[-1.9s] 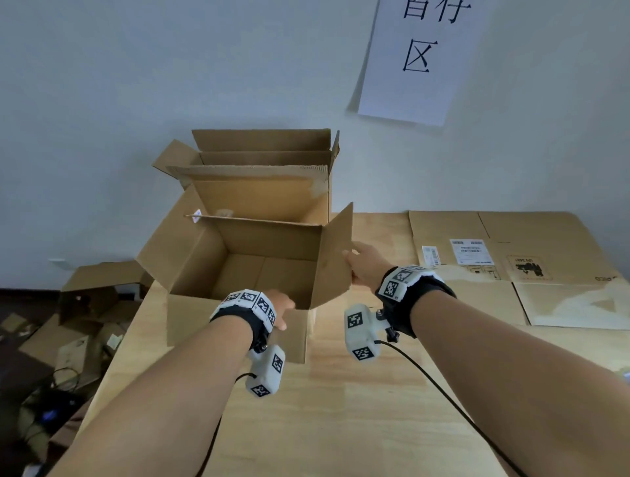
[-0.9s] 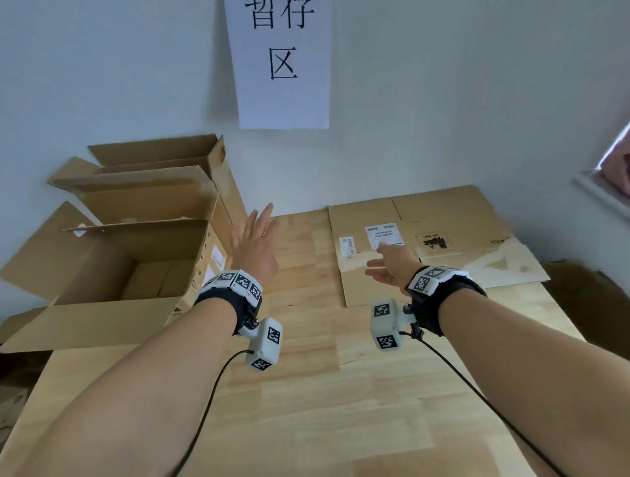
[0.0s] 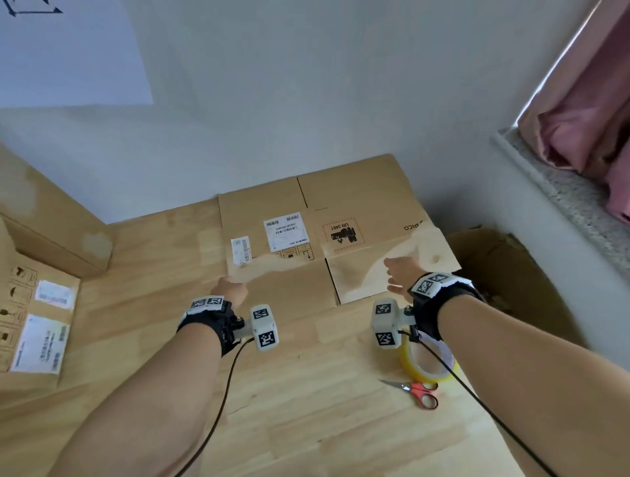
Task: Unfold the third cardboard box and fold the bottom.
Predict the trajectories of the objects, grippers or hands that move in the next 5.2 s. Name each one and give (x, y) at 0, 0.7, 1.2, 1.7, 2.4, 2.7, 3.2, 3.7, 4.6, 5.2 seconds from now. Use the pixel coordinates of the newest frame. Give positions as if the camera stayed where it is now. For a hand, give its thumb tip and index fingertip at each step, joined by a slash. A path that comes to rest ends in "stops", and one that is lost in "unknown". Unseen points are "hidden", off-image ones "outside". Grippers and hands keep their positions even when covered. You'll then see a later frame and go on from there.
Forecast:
PICO cardboard box: (325, 236) (331, 233) (312, 142) (286, 180) (293, 195) (302, 171) (248, 172) (187, 164) (285, 173) (291, 170)
left hand: (242, 292)/(235, 285) (257, 251)/(252, 252) (209, 196)/(201, 185) (43, 239)/(88, 238) (84, 235)/(80, 238) (134, 219)/(147, 209) unknown
right hand: (384, 263)/(383, 267) (373, 271)/(377, 274) (402, 233)/(405, 222) (472, 189)/(500, 196) (534, 213)/(503, 245) (500, 206)/(492, 247) (431, 141)/(422, 161) (413, 122)/(483, 99) (437, 188)/(453, 180) (451, 200)/(462, 171)

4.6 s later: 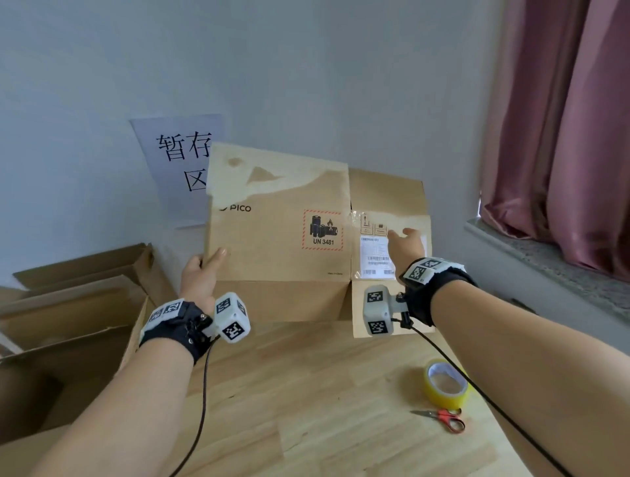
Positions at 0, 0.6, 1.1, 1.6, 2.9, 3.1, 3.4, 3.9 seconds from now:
PICO cardboard box: (317, 241) (320, 239) (295, 236) (292, 240) (310, 278) (309, 286) (304, 290) (295, 290)
left hand: (226, 246)/(217, 252) (229, 241)/(223, 246) (281, 186)/(269, 179) (311, 215)/(320, 207) (267, 238)/(271, 242) (262, 242)/(270, 246) (259, 252)/(269, 252) (234, 263)/(246, 259)
right hand: (390, 231)/(402, 230) (399, 236)/(404, 225) (356, 182)/(361, 150) (323, 220)/(328, 230) (364, 270)/(367, 267) (373, 257)/(367, 259) (368, 249)/(369, 266) (370, 257)/(367, 271)

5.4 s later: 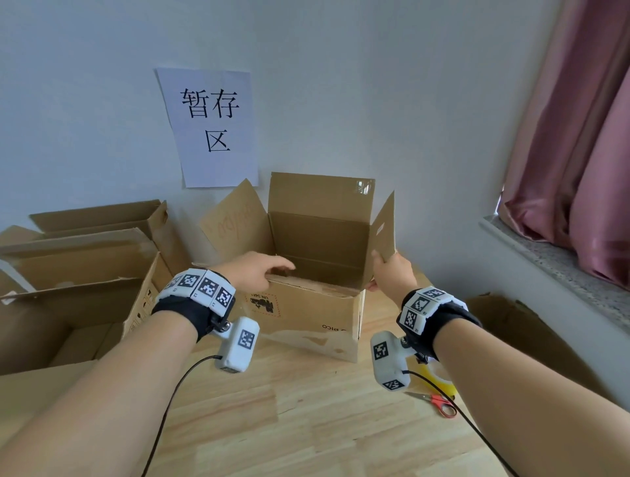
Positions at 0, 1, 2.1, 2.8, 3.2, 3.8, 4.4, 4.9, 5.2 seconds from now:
PICO cardboard box: (313, 275) (311, 276) (309, 269) (306, 270) (306, 270) (302, 277) (299, 277) (300, 280) (303, 281)
left hand: (260, 281)/(291, 268) (272, 285)/(314, 282) (247, 248)/(225, 232) (257, 267)/(259, 256) (258, 276)/(257, 265) (238, 298)/(252, 272) (214, 319)/(241, 283) (245, 296)/(246, 277) (249, 284)/(247, 282)
right hand: (377, 249)/(381, 255) (365, 287)/(335, 268) (353, 289)/(342, 269) (358, 289)/(343, 267) (377, 291)/(345, 267) (361, 287)/(360, 270) (360, 286)/(361, 269) (364, 279)/(362, 281) (379, 261)/(365, 273)

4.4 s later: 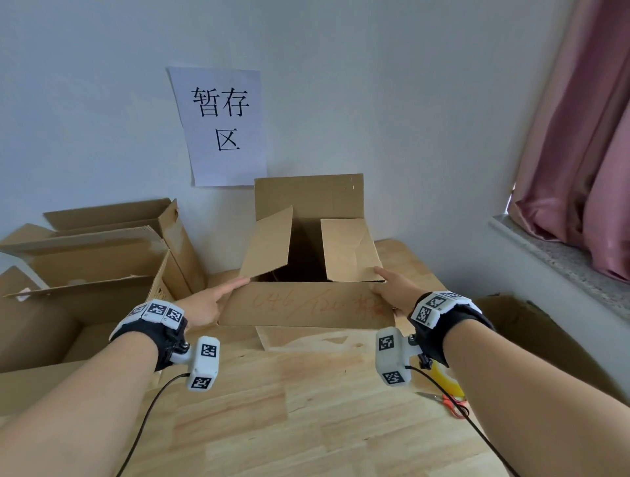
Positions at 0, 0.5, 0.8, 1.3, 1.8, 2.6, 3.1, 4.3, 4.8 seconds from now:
PICO cardboard box: (310, 275) (311, 278) (315, 279) (312, 271) (309, 275) (310, 281) (311, 295) (315, 284) (317, 287)
left hand: (225, 317)/(252, 281) (257, 294)/(257, 275) (261, 282)/(259, 280) (252, 257)/(237, 264) (255, 266)/(238, 273) (253, 280)/(244, 270) (249, 289)/(243, 276) (285, 295)/(317, 276) (289, 301)/(319, 279)
right hand: (372, 285)/(372, 268) (376, 278)/(373, 280) (391, 259)/(377, 272) (403, 245)/(376, 266) (372, 263)/(382, 262) (380, 282)/(373, 276) (380, 293)/(376, 270) (364, 209)/(376, 200) (355, 204)/(362, 209)

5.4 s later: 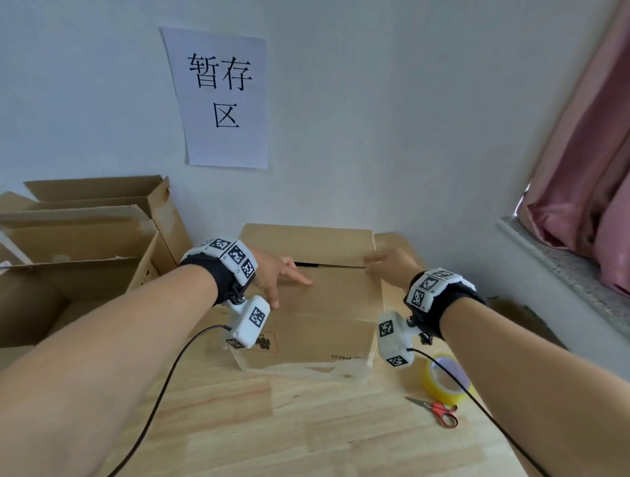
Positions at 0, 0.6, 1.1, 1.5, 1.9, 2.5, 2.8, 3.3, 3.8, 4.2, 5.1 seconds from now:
PICO cardboard box: (310, 297) (305, 298) (306, 301) (313, 302) (315, 302) (317, 305) (316, 306) (317, 307) (314, 309) (316, 306) (321, 306)
yellow tape roll: (448, 379) (448, 379) (448, 379) (448, 379) (448, 379) (448, 379) (448, 379) (448, 379) (448, 379) (448, 379) (449, 311)
left hand: (278, 310)/(312, 284) (238, 253)/(230, 244) (234, 265)/(244, 272) (241, 264)/(241, 255) (245, 266)/(256, 265) (272, 278)/(267, 260) (272, 278)/(268, 260) (271, 280)/(269, 263) (308, 314)/(291, 268) (306, 339)/(304, 271) (306, 338)/(303, 271)
right hand: (369, 265)/(365, 260) (372, 272)/(366, 257) (380, 277)/(372, 257) (389, 272)/(380, 255) (388, 274)/(379, 258) (390, 277)/(383, 259) (389, 279)/(388, 258) (391, 283)/(392, 261) (376, 286)/(379, 263) (378, 286)/(380, 264) unknown

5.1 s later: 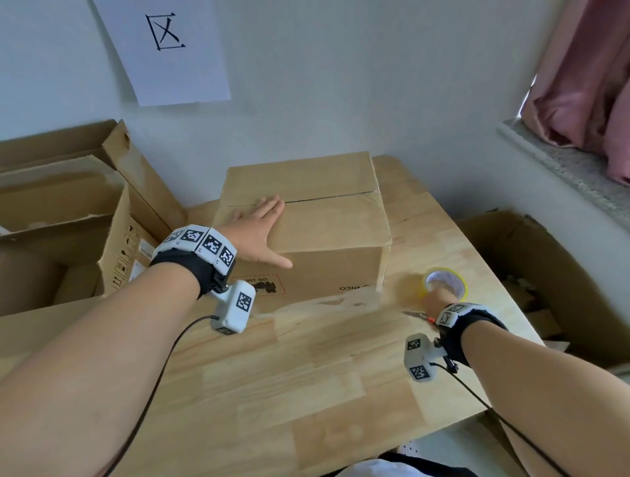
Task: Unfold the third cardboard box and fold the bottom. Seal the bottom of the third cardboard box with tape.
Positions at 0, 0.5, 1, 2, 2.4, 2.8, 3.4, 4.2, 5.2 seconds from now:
yellow tape roll: (429, 228) (433, 168) (292, 184) (301, 181) (308, 178) (314, 179) (300, 170) (278, 168) (269, 168)
left hand: (292, 267)/(282, 201) (291, 265)/(280, 200) (289, 265)/(277, 198) (296, 164)/(312, 163) (302, 175)/(308, 158) (301, 181)/(297, 176) (290, 175)/(286, 168) (268, 177)/(274, 176) (254, 169)/(259, 168)

